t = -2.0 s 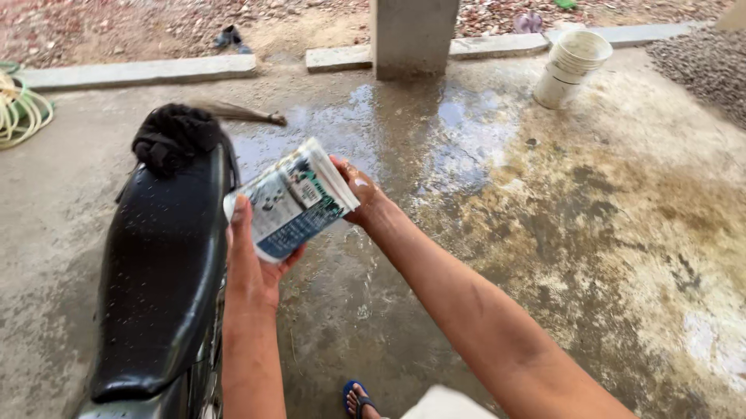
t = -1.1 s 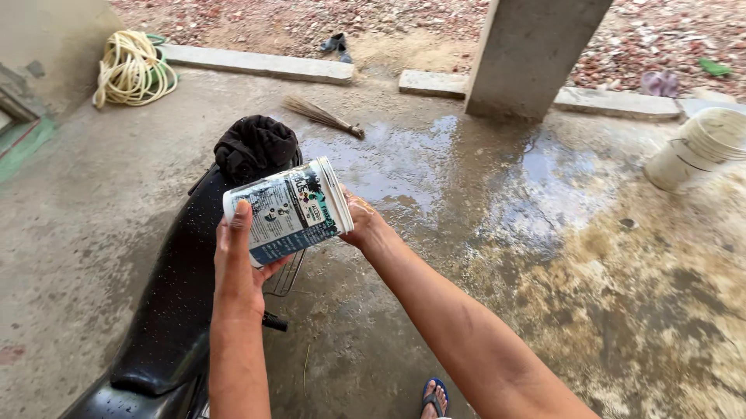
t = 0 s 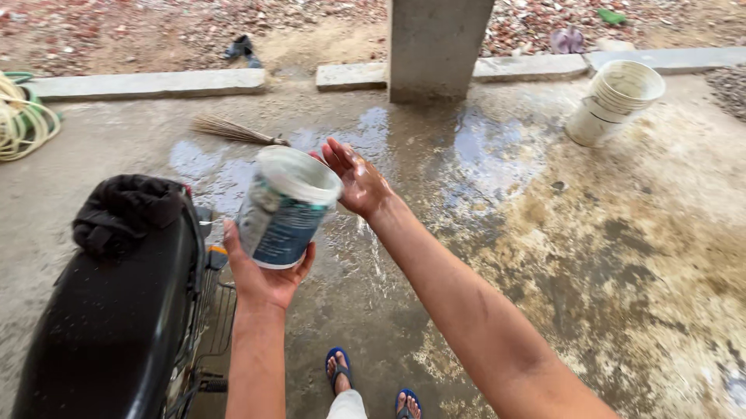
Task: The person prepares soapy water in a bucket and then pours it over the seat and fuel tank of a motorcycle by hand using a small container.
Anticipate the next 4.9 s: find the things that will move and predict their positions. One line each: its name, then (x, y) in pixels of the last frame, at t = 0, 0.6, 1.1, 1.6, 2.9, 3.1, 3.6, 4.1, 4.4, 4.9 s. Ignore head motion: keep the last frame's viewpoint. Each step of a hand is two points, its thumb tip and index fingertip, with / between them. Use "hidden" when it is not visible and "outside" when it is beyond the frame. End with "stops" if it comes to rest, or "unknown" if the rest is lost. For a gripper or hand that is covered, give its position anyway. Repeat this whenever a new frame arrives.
small white plastic container with blue label: (287, 207) (280, 141) (315, 86) (373, 31) (458, 7) outside (548, 31) (582, 33) (592, 25) (616, 9)
left hand: (223, 224)/(270, 212) (235, 153)/(280, 145) (288, 98)/(316, 93) (375, 44)/(390, 41) (429, 66)/(440, 70) (449, 40)/(470, 50) (523, 17)/(538, 34) (556, 21)/(566, 33) (566, 13)/(577, 27) (591, 5)/(598, 21)
right hand: (345, 146)/(333, 140) (310, 72)/(301, 84) (317, 44)/(335, 64) outside/(394, 35) outside/(487, 13) outside (578, 11)/(571, 26) (608, 14)/(604, 37) (616, 9)/(610, 25) outside

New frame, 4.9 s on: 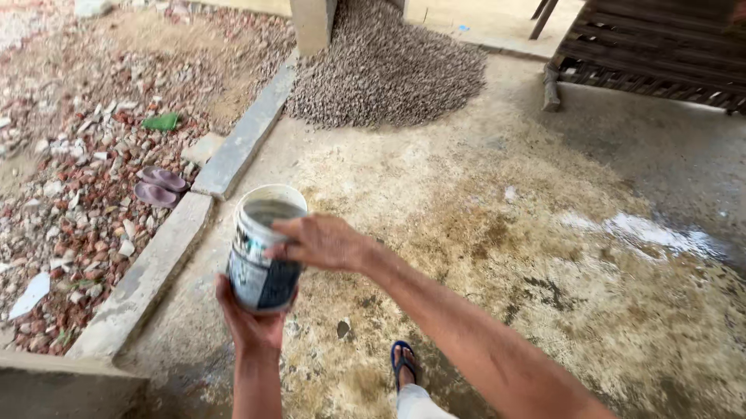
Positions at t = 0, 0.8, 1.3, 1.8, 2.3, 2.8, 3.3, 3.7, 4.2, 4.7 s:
small white plastic container with blue label: (265, 256) (264, 186) (258, 177) (292, 197) (323, 240) (319, 266) (320, 271) (319, 286) (314, 284) (317, 269)
left hand: (218, 278)/(246, 259) (220, 215)/(243, 197) (224, 195)/(234, 199) (264, 215)/(255, 217) (297, 253)/(292, 256) (290, 239)/(287, 244) (292, 254)/(289, 259) (293, 250)/(290, 254) (292, 244)/(290, 248) (291, 243)/(288, 247)
right hand: (268, 252)/(258, 230) (275, 172)/(285, 171) (263, 175)/(267, 171) (294, 209)/(299, 208) (328, 251)/(328, 251) (331, 277)/(320, 277) (315, 266)/(319, 270) (316, 269)/(327, 270) (313, 271)/(324, 278) (311, 275)/(314, 276)

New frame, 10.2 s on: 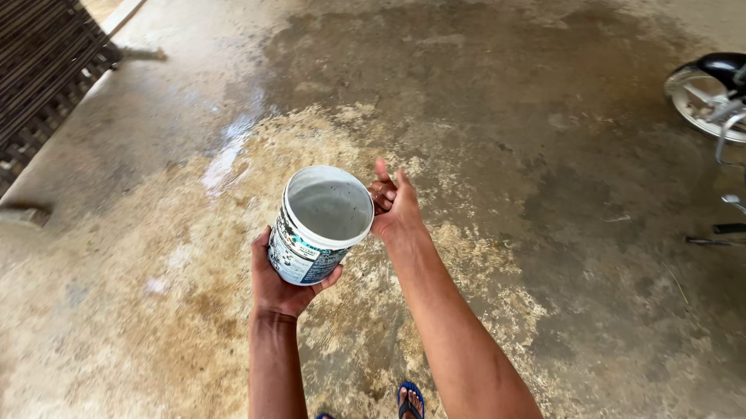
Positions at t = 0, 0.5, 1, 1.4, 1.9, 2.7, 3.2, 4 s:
small white plastic container with blue label: (319, 226) (316, 189) (281, 166) (265, 156) (270, 127) (326, 89) (348, 60) (274, 42)
left hand: (263, 229)/(309, 219) (265, 188)/(309, 182) (232, 165)/(277, 158) (214, 158)/(257, 151) (221, 128)/(261, 119) (285, 87)/(321, 83) (309, 58)/(344, 54) (230, 40)/(263, 36)
right hand: (388, 168)/(376, 168) (375, 157)/(371, 153) (348, 114)/(337, 111) (341, 119)/(328, 112) (335, 92)/(321, 89) (370, 85)/(363, 83) (406, 57)/(403, 51) (333, 37)/(328, 30)

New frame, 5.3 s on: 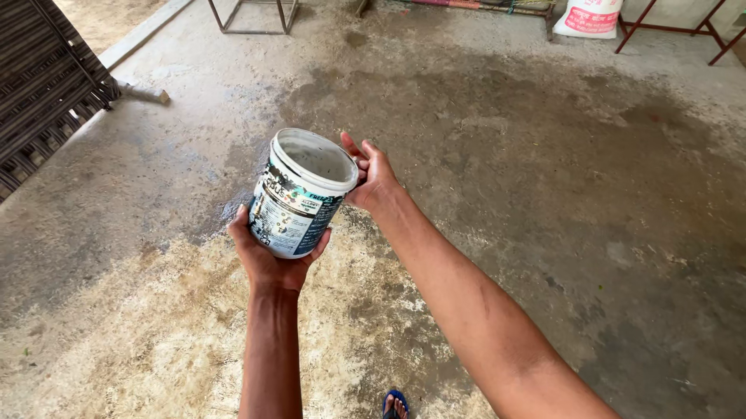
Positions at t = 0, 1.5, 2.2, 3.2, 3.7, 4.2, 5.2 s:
small white plastic container with blue label: (301, 194) (268, 121) (282, 102) (371, 53) (366, 42) (370, 38) (438, 7)
left hand: (240, 211)/(279, 189) (220, 123)/(259, 116) (237, 96)/(270, 91) (334, 46)/(364, 50) (330, 31)/(359, 39) (335, 28)/(363, 37) outside/(430, 4)
right hand: (362, 141)/(344, 137) (348, 93)/(334, 94) (331, 83)/(325, 78) (429, 59)/(417, 53) (430, 53)/(419, 46) (425, 49)/(418, 41) (469, 17)/(472, 11)

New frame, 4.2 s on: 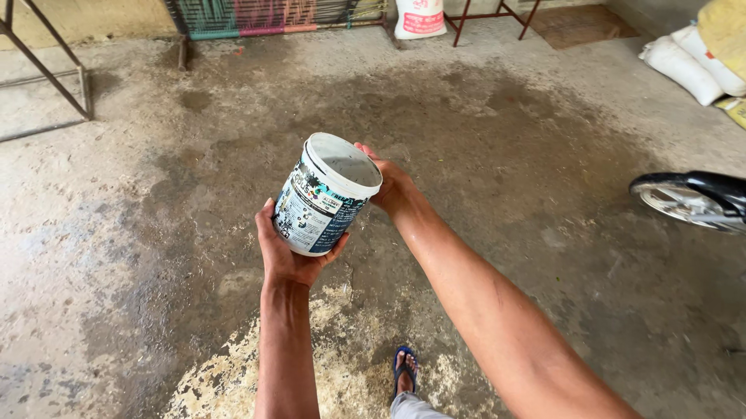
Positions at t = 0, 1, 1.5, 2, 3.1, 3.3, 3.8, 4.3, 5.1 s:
small white plastic container with blue label: (325, 194) (381, 110) (381, 98) (384, 87) (400, 62) (402, 58) (422, 39) (427, 25) (410, 9)
left hand: (268, 202)/(310, 191) (338, 107)/(367, 106) (337, 88)/(365, 93) (341, 76)/(371, 82) (365, 49)/(387, 57) (369, 46)/(389, 55) (390, 30)/(415, 37) (396, 37)/(423, 35) (409, 44)/(421, 49)
right hand: (368, 152)/(358, 147) (394, 91)/(390, 81) (404, 102)/(392, 97) (436, 74)/(412, 68) (420, 56)/(412, 53) (420, 55)/(415, 50) (468, 45)/(450, 42) outside/(438, 2) (405, 2)/(412, 4)

